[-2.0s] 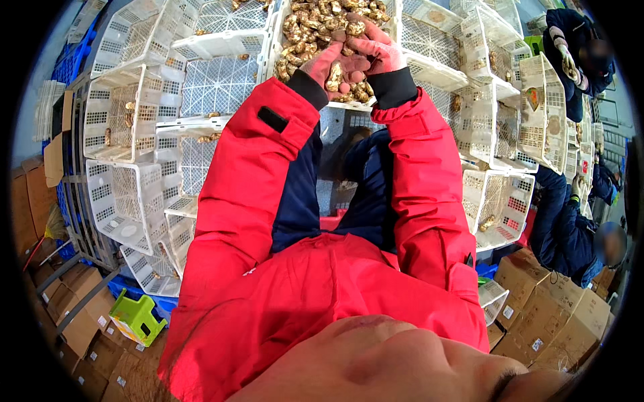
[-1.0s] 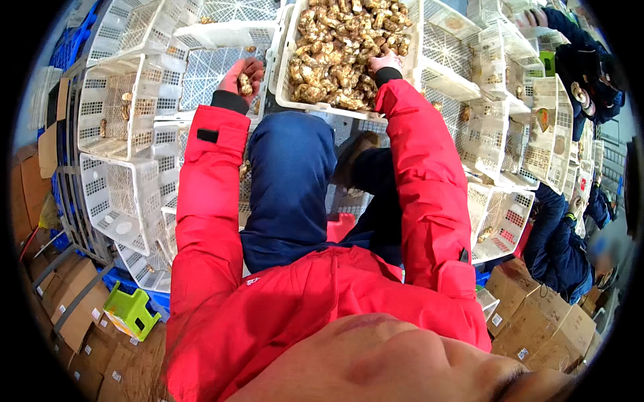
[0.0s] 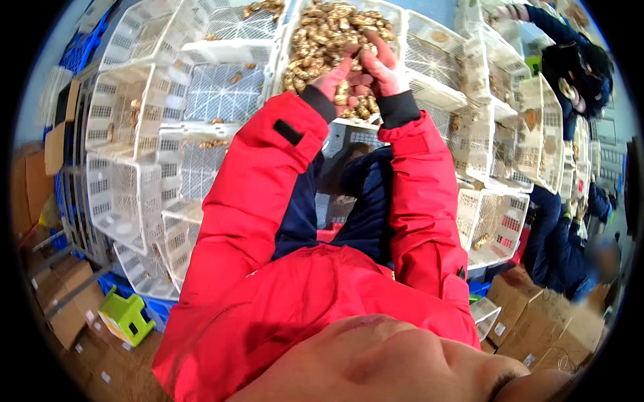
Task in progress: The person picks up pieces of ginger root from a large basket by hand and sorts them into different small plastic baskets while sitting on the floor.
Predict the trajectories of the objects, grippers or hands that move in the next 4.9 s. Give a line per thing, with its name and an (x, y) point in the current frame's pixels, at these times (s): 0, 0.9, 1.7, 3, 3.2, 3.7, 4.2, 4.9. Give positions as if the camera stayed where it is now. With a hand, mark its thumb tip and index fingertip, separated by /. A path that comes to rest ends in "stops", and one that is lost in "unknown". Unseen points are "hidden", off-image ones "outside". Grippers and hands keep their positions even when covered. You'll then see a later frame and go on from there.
pale oblong ginger piece: (342, 92) (241, 101) (334, 94) (330, 83) (334, 90) (327, 82) (320, 76) (328, 79)
small brown ginger piece: (356, 62) (243, 73) (249, 85) stops
short rounded ginger piece: hidden hidden (376, 69) (368, 56) (375, 55) (347, 66) (359, 63) (338, 67)
left hand: (344, 58)/(362, 66) (237, 80)/(248, 81) (342, 64)/(353, 71) (322, 55)/(339, 60) (333, 57)/(349, 68) (341, 62)/(338, 56) (297, 48)/(323, 51) (323, 52)/(333, 53)
right hand: (372, 59)/(368, 38) (385, 82)/(387, 78) (373, 73)/(377, 69) (373, 58)/(368, 43) (373, 58)/(370, 44) (347, 73)/(349, 49) (358, 73)/(353, 52) (356, 63)/(358, 45)

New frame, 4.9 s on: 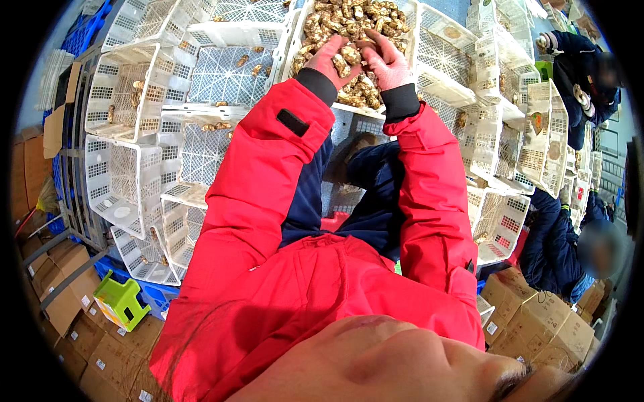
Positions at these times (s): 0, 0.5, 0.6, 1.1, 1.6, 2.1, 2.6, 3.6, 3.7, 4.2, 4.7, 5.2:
pale oblong ginger piece: (340, 65) (336, 68) (332, 66) (325, 64) (336, 68) (323, 64) (333, 66) (341, 75) (338, 74) (344, 74) (350, 74) (351, 75)
short rounded ginger piece: (350, 54) (345, 55) (340, 56) (333, 51) (347, 59) (330, 53) (341, 53) (354, 66) (350, 65) hidden hidden hidden
large long ginger piece with cap: hidden hidden hidden hidden hidden hidden hidden (369, 53) (365, 53) (362, 35) (382, 24) (387, 26)
left hand: (336, 38)/(346, 40) (337, 41)/(339, 36) (336, 44)/(335, 37) (324, 37)/(332, 34) (351, 41)/(357, 45) (324, 41)/(332, 38) (334, 38)/(342, 36) (357, 42)/(355, 39) (355, 44)/(347, 41) (359, 49)/(355, 42) (359, 47)/(366, 51) (354, 51)/(360, 53)
right hand: (370, 51)/(372, 33) (373, 51)/(367, 39) (389, 42)/(382, 31) (371, 84)/(366, 75) (380, 74)/(380, 67) (402, 43)/(400, 42) (384, 83)/(386, 80) (389, 48)/(377, 56) (383, 49)/(373, 55) (365, 59)/(372, 35) (378, 50)/(380, 23) (383, 42)/(385, 19)

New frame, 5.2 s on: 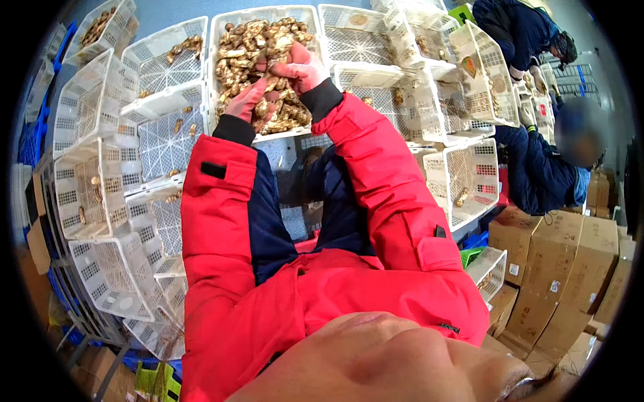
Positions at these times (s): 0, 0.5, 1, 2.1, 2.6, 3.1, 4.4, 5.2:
pale oblong ginger piece: (264, 109) (265, 109) (266, 110) hidden (239, 110) (238, 108) (244, 109) (246, 115)
short rounded ginger piece: hidden hidden (273, 96) hidden (242, 94) (243, 92) (250, 94) (250, 99)
large long ginger piece with cap: (279, 48) (279, 67) (294, 49) (266, 56) (435, 137) (409, 186) (400, 161) (357, 136)
left hand: (260, 84)/(268, 83) (262, 83)/(265, 77) (266, 79)/(276, 75) (278, 77)/(286, 78) (240, 81)/(249, 79) (242, 81)/(248, 77) (248, 82)/(254, 79) (251, 86)/(256, 79)
right hand: (281, 66)/(276, 42) (291, 52)/(291, 41) (318, 40)/(299, 32) (299, 50)/(284, 44) (438, 134)/(433, 122) (407, 186)/(400, 176) (384, 169)/(393, 159) (355, 133)/(357, 131)

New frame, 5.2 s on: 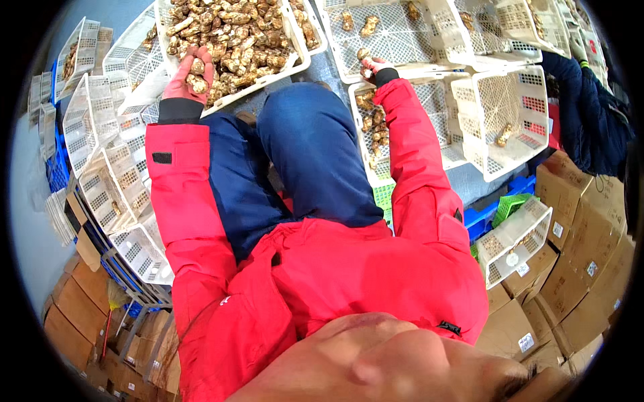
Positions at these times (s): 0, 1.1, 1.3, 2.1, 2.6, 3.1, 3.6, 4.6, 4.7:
pale oblong ginger piece: (197, 84) (198, 72) (199, 71) (201, 64) (199, 67) (202, 64) stops
short rounded ginger piece: (197, 67) (201, 55) (202, 54) (203, 48) (201, 53) (206, 50) stops
large long ginger piece with cap: (364, 63) (365, 47) (362, 43) (356, 42) (354, 53) stops
medium tan ginger piece: (347, 21) (347, 21) (347, 21) (347, 21) (351, 20) (358, 15) (371, 23) (361, 30) (360, 33)
left hand: (191, 55)/(199, 43) (191, 47)/(200, 40) (193, 48)/(200, 38) (194, 41)/(203, 31) (192, 42)/(201, 37) (195, 43)/(204, 34) stops
right hand: (369, 59)/(373, 56) (364, 53)/(372, 47) (365, 46)/(368, 43) (363, 50)/(362, 42) (353, 25)/(364, 19) (365, 15)/(362, 8) (379, 20)/(379, 11) (365, 25)/(364, 19) (367, 26)/(363, 21)

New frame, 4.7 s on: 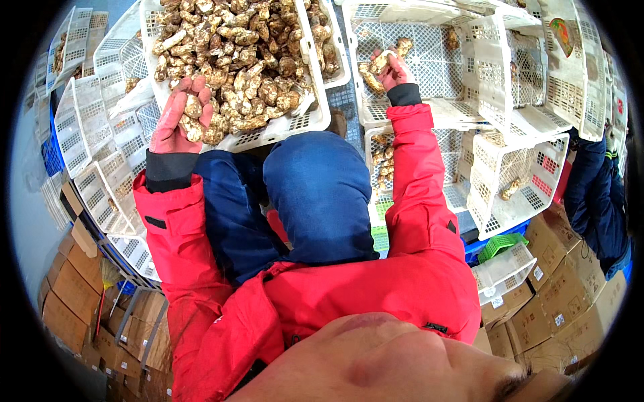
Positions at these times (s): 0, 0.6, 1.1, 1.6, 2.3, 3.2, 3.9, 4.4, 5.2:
pale oblong ginger piece: (191, 129) (187, 130) (195, 151) (198, 156) (187, 164) (201, 131) stops
short rounded ginger piece: (192, 107) (188, 108) (194, 126) (194, 133) (185, 143) (200, 109) stops
thick knobby ginger piece: (401, 47) (401, 47) (401, 47) (401, 47) (401, 47) (380, 37) (371, 37) (368, 39) (382, 41)
medium tan ginger piece: (381, 61) (399, 90) (393, 82) (396, 79) (392, 76) hidden hidden hidden hidden
left hand: (177, 99)/(189, 80) (174, 102)/(186, 79) (174, 125)/(185, 101) (178, 132)/(188, 106) (168, 147)/(169, 121) (181, 109)/(190, 85) (184, 106)/(193, 83) stops
right hand: (391, 55)/(387, 47) (414, 81)/(409, 76) (409, 84)/(406, 78) (398, 94)/(393, 90) (398, 50)/(422, 50) (381, 46)/(385, 27) (361, 50)/(371, 31) (354, 55)/(373, 30) (379, 51)/(380, 31)

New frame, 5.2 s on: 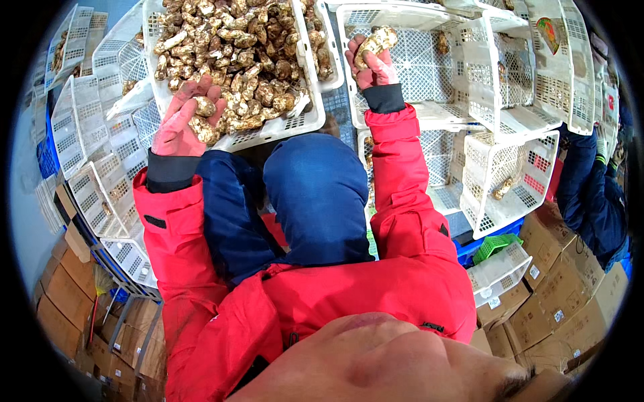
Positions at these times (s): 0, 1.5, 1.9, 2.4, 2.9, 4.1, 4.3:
pale oblong ginger piece: (203, 130) (255, 93) (365, 206) (392, 251) (404, 273) (375, 274) (382, 241)
short rounded ginger piece: (204, 106) (270, 73) hidden hidden hidden hidden hidden
thick knobby ginger piece: (374, 44) (395, 233) (436, 247) (447, 274) (432, 261) (434, 267) (425, 230)
white plastic basket of small ginger: (498, 272) (498, 272) (498, 272) (498, 272) (498, 272) (485, 279) (495, 302)
left hand: (188, 102)/(196, 81) (259, 80)/(269, 46) (413, 191)/(423, 179) (442, 278)/(436, 267) (434, 266)/(431, 256) (431, 279)/(445, 246) (413, 244)/(434, 223)
right hand: (372, 54)/(373, 36) (393, 232)/(395, 228) (431, 250)/(437, 243) (435, 287)/(457, 276) (447, 279)/(446, 279) (458, 261)/(454, 262) (455, 269)/(457, 270)

